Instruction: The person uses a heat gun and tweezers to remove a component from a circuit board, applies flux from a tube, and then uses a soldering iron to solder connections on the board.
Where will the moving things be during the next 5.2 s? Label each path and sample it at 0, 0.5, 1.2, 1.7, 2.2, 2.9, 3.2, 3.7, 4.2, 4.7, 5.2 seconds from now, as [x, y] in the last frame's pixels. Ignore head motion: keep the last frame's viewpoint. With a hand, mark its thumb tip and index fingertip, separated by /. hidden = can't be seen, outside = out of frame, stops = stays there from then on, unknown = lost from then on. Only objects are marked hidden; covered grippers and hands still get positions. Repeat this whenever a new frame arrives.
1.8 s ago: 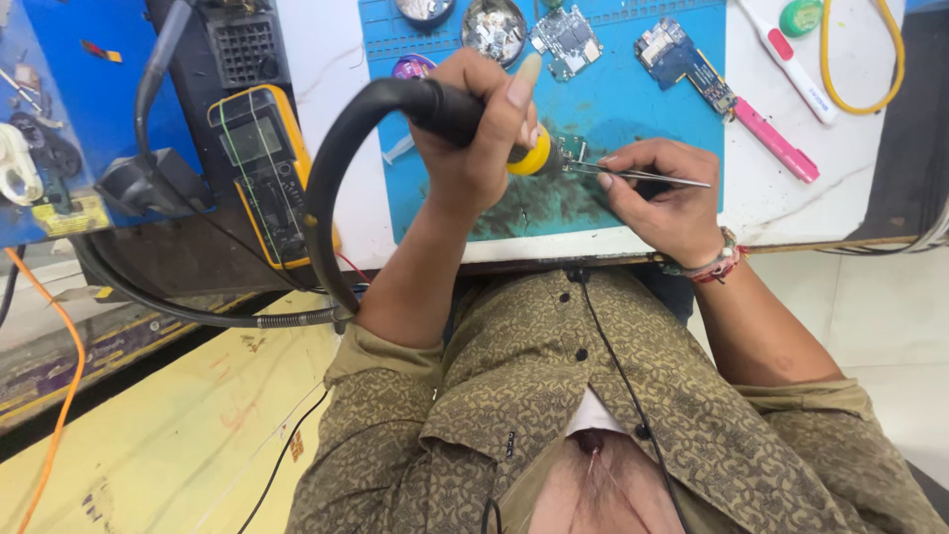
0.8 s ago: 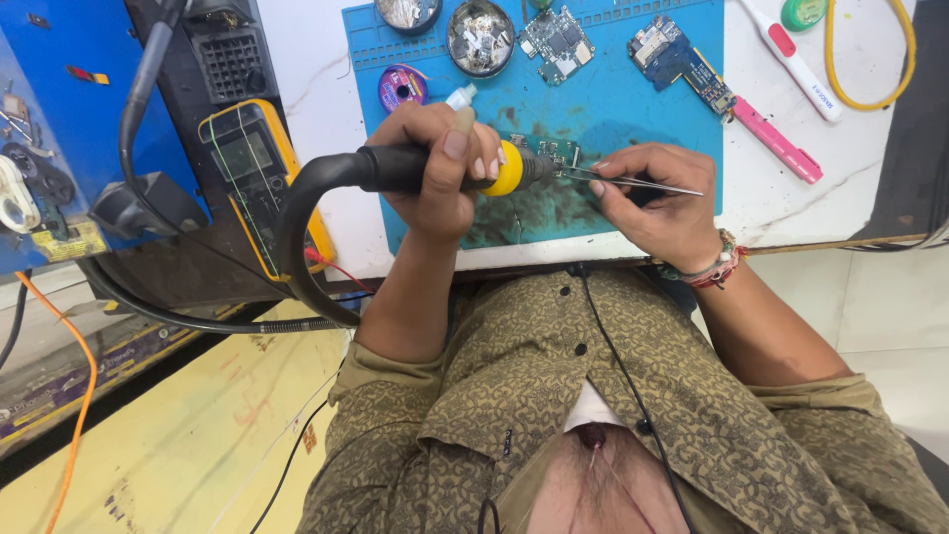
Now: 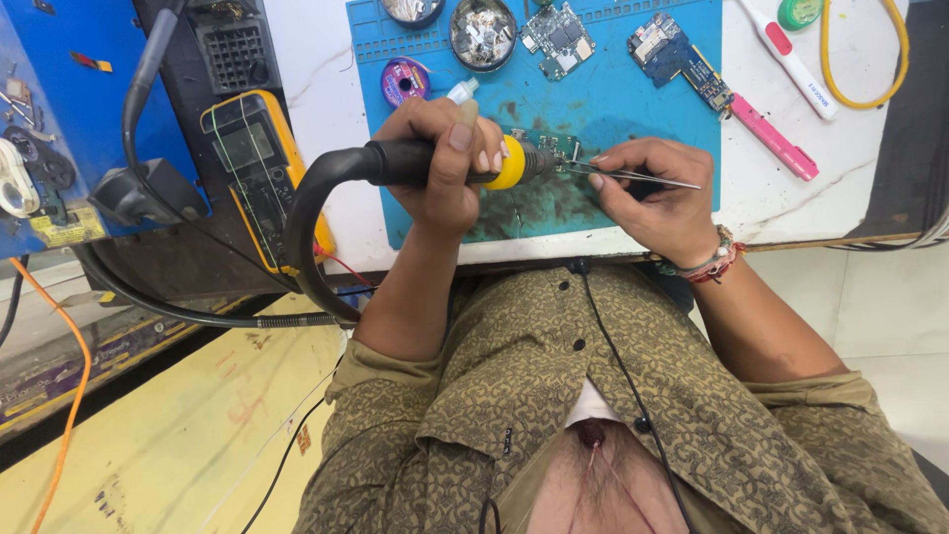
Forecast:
left hand: [458, 123]/[456, 145] [459, 115]/[457, 138] [478, 112]/[471, 137] [476, 110]/[470, 139] [476, 108]/[470, 133] [477, 106]/[470, 132] [474, 110]/[468, 136] [473, 109]/[466, 135] [466, 107]/[463, 132] [471, 109]/[468, 132] [474, 110]/[471, 135]

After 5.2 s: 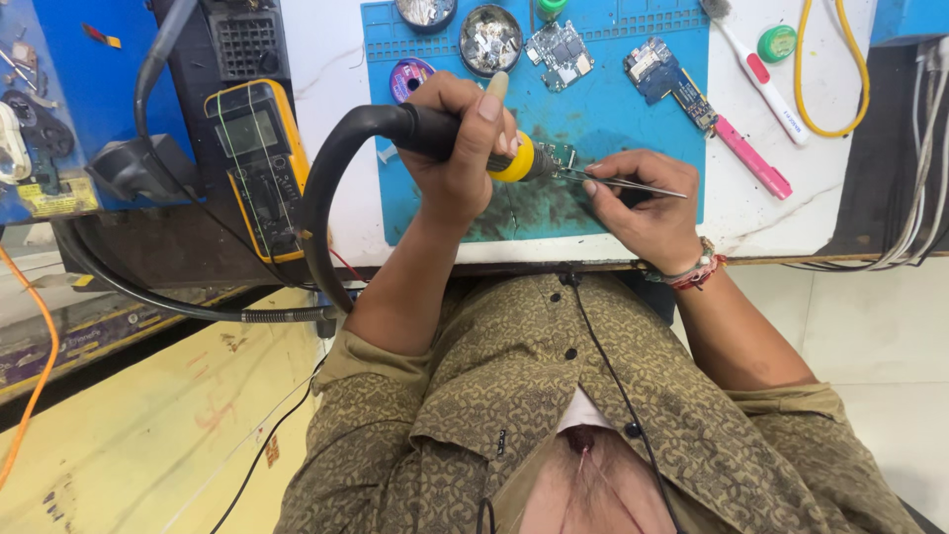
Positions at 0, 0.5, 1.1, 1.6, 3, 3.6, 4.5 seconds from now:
black and yellow heat gun: [472, 142] [475, 144] [473, 139] [490, 126] [507, 126] stops
left hand: [487, 100]/[481, 125] [489, 101]/[482, 126] [490, 96]/[480, 121] [524, 83]/[510, 114] [557, 91]/[538, 118] [547, 93]/[529, 122] [542, 94]/[525, 123]

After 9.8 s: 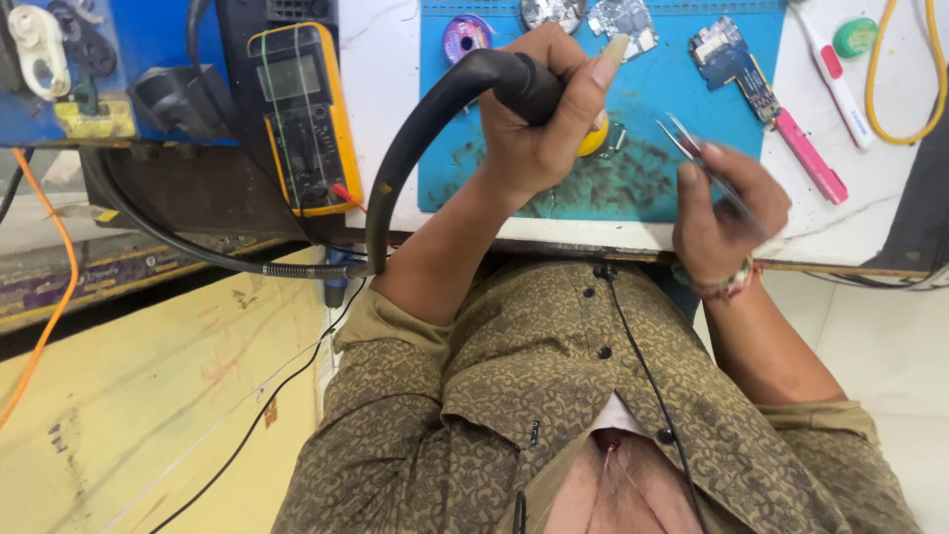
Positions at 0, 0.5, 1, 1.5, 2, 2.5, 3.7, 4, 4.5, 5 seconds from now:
black and yellow heat gun: [546, 101] [540, 71] [521, 74] [503, 76] [507, 77] [530, 79] [643, 52] [641, 46] [648, 43] [651, 43]
metal tweezers: [713, 177] [192, 269] [177, 189] [192, 181] [186, 193] hidden [707, 163] [703, 162] [702, 164] [697, 167]
left hand: [603, 68]/[584, 97] [559, 36]/[582, 57] unknown
right hand: [685, 169]/[695, 159] [262, 304]/[233, 278] [250, 225]/[192, 199] [259, 220]/[202, 187] [247, 227]/[202, 200] [668, 296]/[662, 253] [681, 153]/[691, 139] [679, 155]/[687, 141] [677, 154]/[686, 145] [670, 158]/[679, 151]

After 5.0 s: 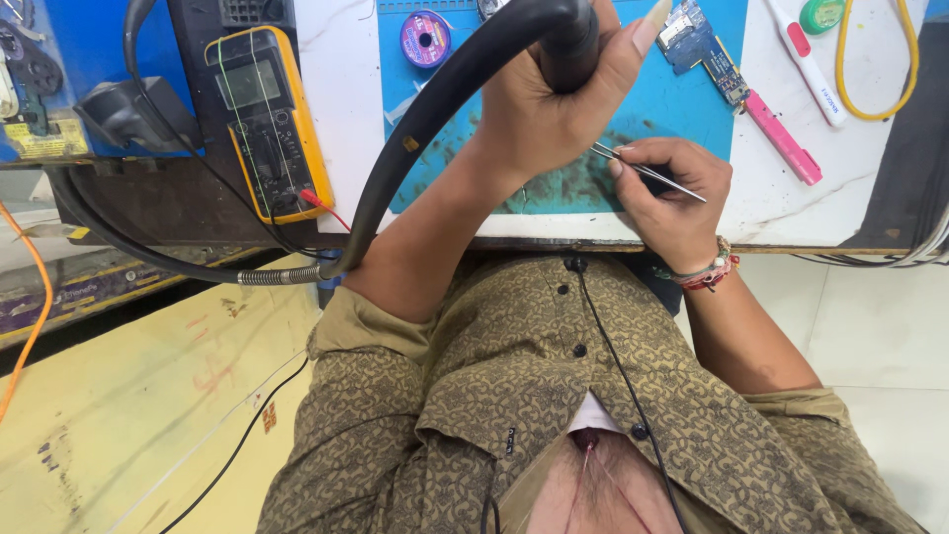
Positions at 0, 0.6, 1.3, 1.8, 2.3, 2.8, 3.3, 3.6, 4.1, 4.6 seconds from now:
black and yellow heat gun: [568, 56] [568, 56] [563, 54] [557, 52] [542, 45] [546, 46] stops
metal tweezers: [647, 171] [649, 169] [646, 169] [643, 167] [633, 167] [627, 172] [627, 172] [626, 171] [626, 171] [635, 171]
left hand: [644, 28]/[597, 77] [639, 28]/[598, 78] [633, 31]/[595, 88] [626, 28]/[600, 82] [611, 18]/[588, 72] [611, 22]/[585, 75] stops
right hand: [620, 162]/[628, 155] [617, 162]/[625, 153] [615, 161]/[624, 154] [616, 161]/[623, 154] [604, 163]/[615, 151] [598, 165]/[609, 153] [598, 165]/[609, 153] [598, 165]/[607, 150] [597, 165]/[608, 150] [608, 165]/[616, 152]

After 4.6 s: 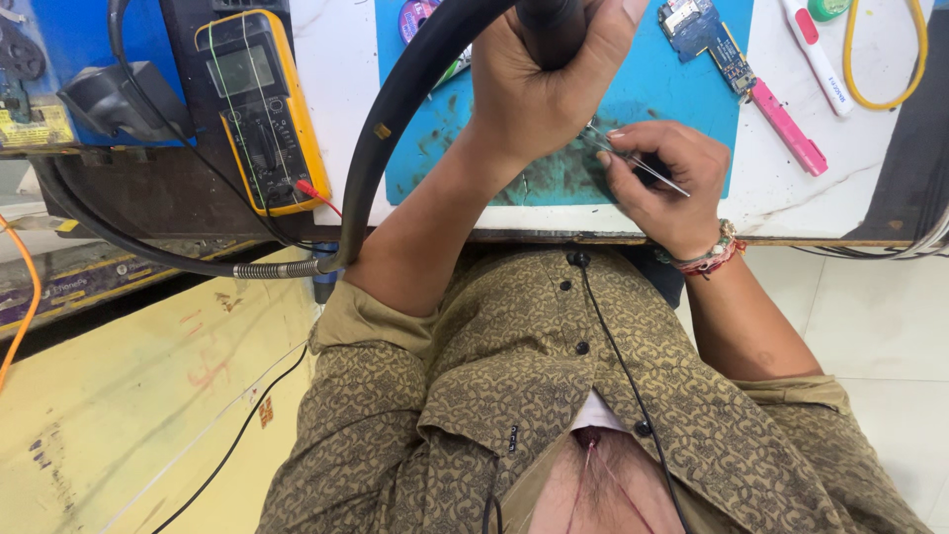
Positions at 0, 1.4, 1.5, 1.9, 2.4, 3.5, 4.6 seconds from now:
black and yellow heat gun: [553, 33] [556, 31] [557, 31] [553, 30] [551, 31] [551, 33] [588, 34]
left hand: [621, 10]/[597, 64] [629, 3]/[604, 59] [628, 6]/[616, 45] [626, 4]/[609, 56] [625, 4]/[607, 56] [623, 9]/[603, 61] [658, 20]/[653, 35]

